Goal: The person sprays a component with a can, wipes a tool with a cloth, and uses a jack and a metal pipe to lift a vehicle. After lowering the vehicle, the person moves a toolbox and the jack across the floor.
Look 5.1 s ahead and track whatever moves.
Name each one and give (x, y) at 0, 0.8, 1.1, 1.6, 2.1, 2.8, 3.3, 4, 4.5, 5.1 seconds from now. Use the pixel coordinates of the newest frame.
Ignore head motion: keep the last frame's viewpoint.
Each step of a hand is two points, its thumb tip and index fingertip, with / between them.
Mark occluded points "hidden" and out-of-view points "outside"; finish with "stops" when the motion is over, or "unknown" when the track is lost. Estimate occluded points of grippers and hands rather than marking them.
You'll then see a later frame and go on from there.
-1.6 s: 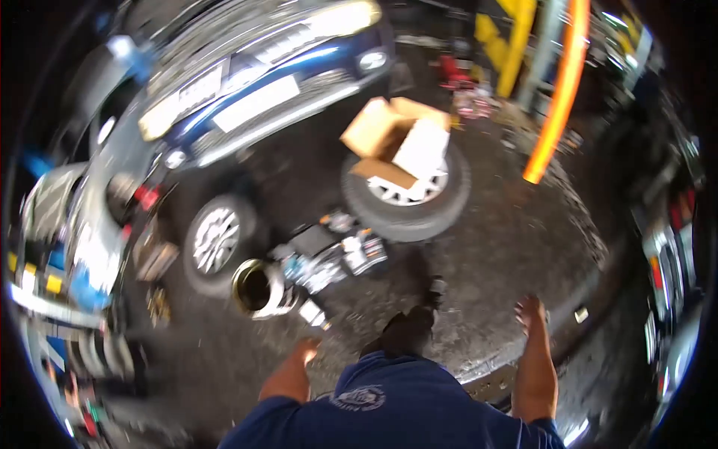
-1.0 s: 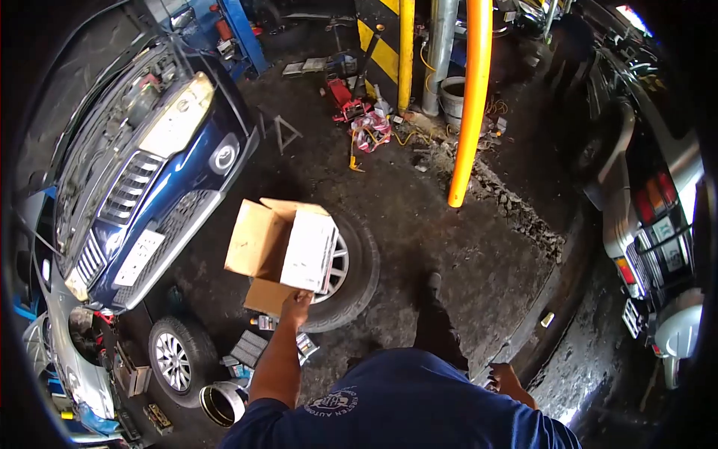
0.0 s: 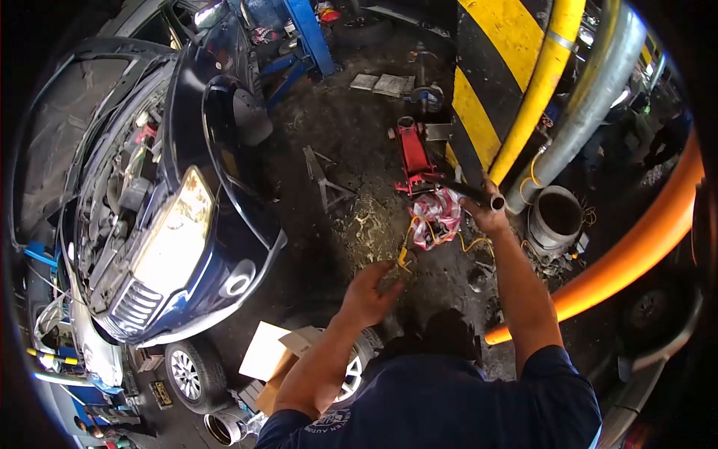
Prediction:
red floor jack with long black handle: (416, 159) (405, 93) (368, 79) (365, 65) (388, 84) (386, 68) (386, 64) (395, 77) (410, 100) (442, 143)
left hand: (399, 284)/(389, 264) (415, 55)/(405, 52) (376, 32)/(371, 35) (388, 32)/(385, 30) (380, 28)/(376, 25) (382, 29)/(381, 24) (387, 29)/(387, 23) (386, 28)/(387, 23) (379, 36)/(379, 37) (401, 196)/(399, 187)
right hand: (463, 201)/(483, 170) (392, 75)/(390, 61) (367, 55)/(365, 49) (464, 152)/(481, 158) (430, 278)/(435, 289) (440, 220)/(449, 235) (426, 253)/(425, 265) (422, 246)/(420, 257) (417, 280)/(411, 295) (464, 289)/(468, 299)

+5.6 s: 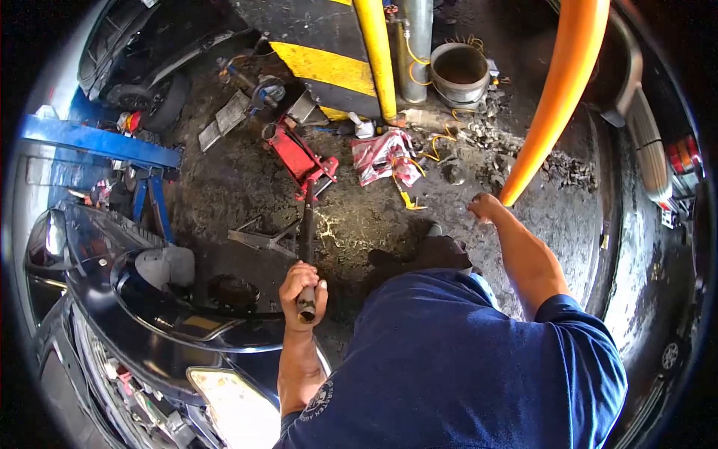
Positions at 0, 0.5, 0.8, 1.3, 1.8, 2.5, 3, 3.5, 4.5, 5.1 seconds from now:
red floor jack with long black handle: (298, 158) (361, 181) (437, 189) (501, 222) (487, 222) (624, 223) (628, 244) (641, 345) hidden outside
left hand: (325, 280)/(316, 281) (370, 343)/(355, 351) (439, 368)/(415, 370) (494, 412)/(473, 407) (494, 434)/(488, 428) (638, 286)/(640, 285) (649, 277)/(650, 275) (663, 323)/(661, 326) (599, 408)/(599, 405) outside
right hand: (471, 213)/(469, 208) (483, 191)/(476, 187) (512, 181)/(511, 172) (543, 203)/(542, 196) (588, 207)/(586, 203) (621, 281)/(622, 272) (626, 286)/(624, 287) (644, 323)/(639, 334) outside outside

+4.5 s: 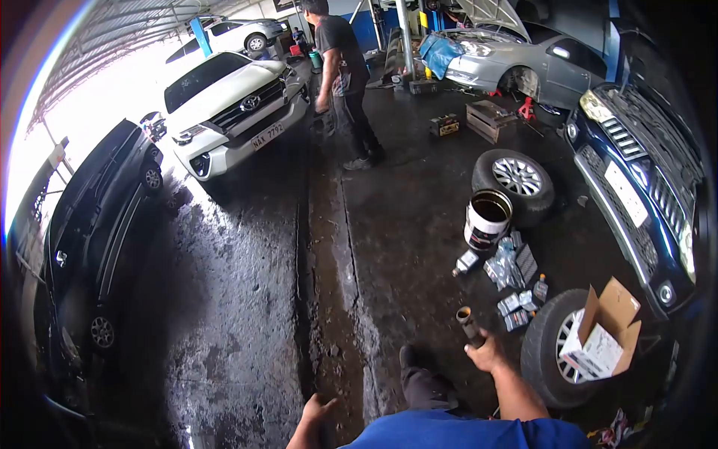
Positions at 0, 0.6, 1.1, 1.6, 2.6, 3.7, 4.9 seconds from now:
red floor jack with long black handle: hidden (499, 302) (439, 211) (408, 133) hidden (367, 63) (368, 66)
left hand: (335, 401)/(324, 397) (302, 268)/(296, 271) (355, 128)/(354, 130) (333, 151)/(334, 152) (338, 94)/(337, 96) (370, 56)/(373, 57) (361, 41)/(361, 42)
right hand: (470, 345)/(476, 328) (451, 296)/(458, 281) (404, 211)/(416, 202) (397, 135)/(407, 131) (375, 89)/(379, 89) (377, 62)/(382, 62) (360, 75)/(364, 77)

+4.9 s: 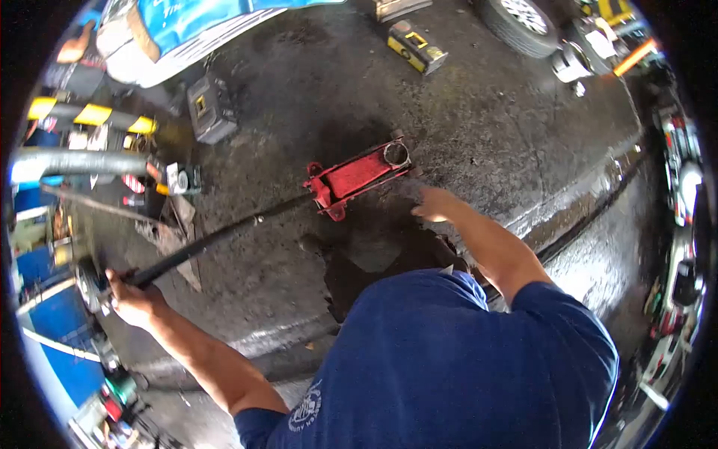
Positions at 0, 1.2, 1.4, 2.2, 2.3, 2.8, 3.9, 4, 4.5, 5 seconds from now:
red floor jack with long black handle: (353, 177) (337, 112) (318, 90) (271, 63) (272, 58) (289, 52) (289, 92) (275, 73) (275, 51) (246, 58)
left hand: (121, 269)/(127, 270) (225, 328)/(213, 321) (246, 264)/(215, 232) (163, 123)/(159, 133) (172, 124)/(161, 128) (169, 98)/(152, 114) (160, 103)/(144, 117) (160, 92)/(132, 107) (200, 137)/(182, 115) (200, 134)/(179, 122)
right hand: (419, 209)/(419, 192) (464, 150)/(463, 131) (370, 196)/(345, 143) (200, 162)/(191, 154) (208, 166)/(199, 163) (202, 151)/(189, 124) (238, 144)/(210, 129) (240, 123)/(219, 104) (323, 179)/(297, 161) (282, 172)/(262, 146)

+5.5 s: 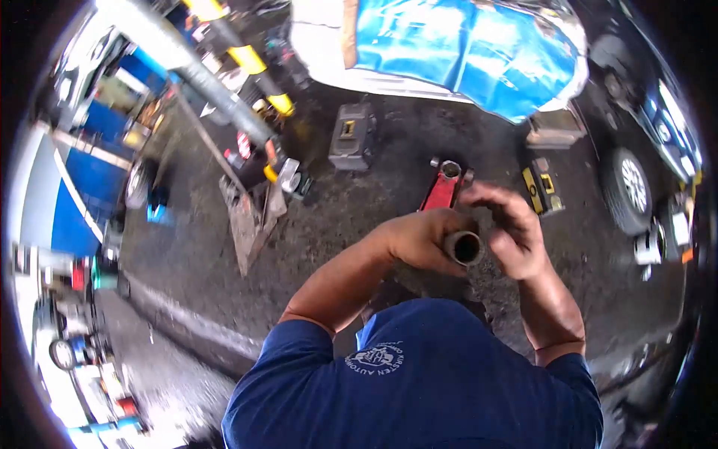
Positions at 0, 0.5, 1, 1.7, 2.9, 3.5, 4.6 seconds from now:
red floor jack with long black handle: (440, 193) (427, 231) (439, 283) (467, 249) (512, 173) (495, 140) (475, 160)
left hand: (468, 265)/(478, 241) (413, 340)/(418, 328) (347, 382)/(364, 386) (399, 344)/(407, 343) (453, 229)/(458, 223) (466, 202)/(472, 203) (465, 202)/(467, 199)
right hand: (487, 244)/(475, 191) (380, 370)/(401, 357) (329, 414)/(342, 417) (385, 424)/(390, 424) (466, 233)/(472, 236) (486, 214)/(489, 220) (460, 209)/(473, 211)

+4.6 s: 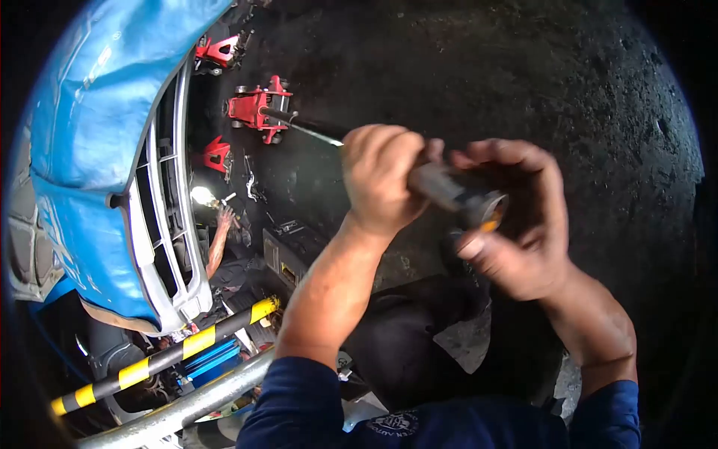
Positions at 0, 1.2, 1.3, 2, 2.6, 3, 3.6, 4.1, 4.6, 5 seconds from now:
red floor jack with long black handle: (256, 109) (168, 258) (168, 266) (165, 311) (219, 188) (196, 272) (197, 290) (192, 310) (208, 222) (201, 241)
left hand: (433, 154)/(423, 145) (322, 209)/(318, 172) (307, 191)/(276, 169) (176, 208)/(121, 210) (299, 332)/(278, 314) (284, 339)/(262, 316) (325, 296)/(312, 282) (325, 291)/(312, 276) (321, 304)/(310, 291) (324, 302)/(312, 289)
right hand: (456, 240)/(481, 152) (282, 311)/(229, 285) (260, 284)/(235, 269) (92, 262)/(78, 212) (492, 177)/(470, 151) (340, 239)/(345, 213) (235, 281)/(257, 229) (116, 273)/(179, 281) (426, 215)/(440, 219) (356, 197)/(371, 188)

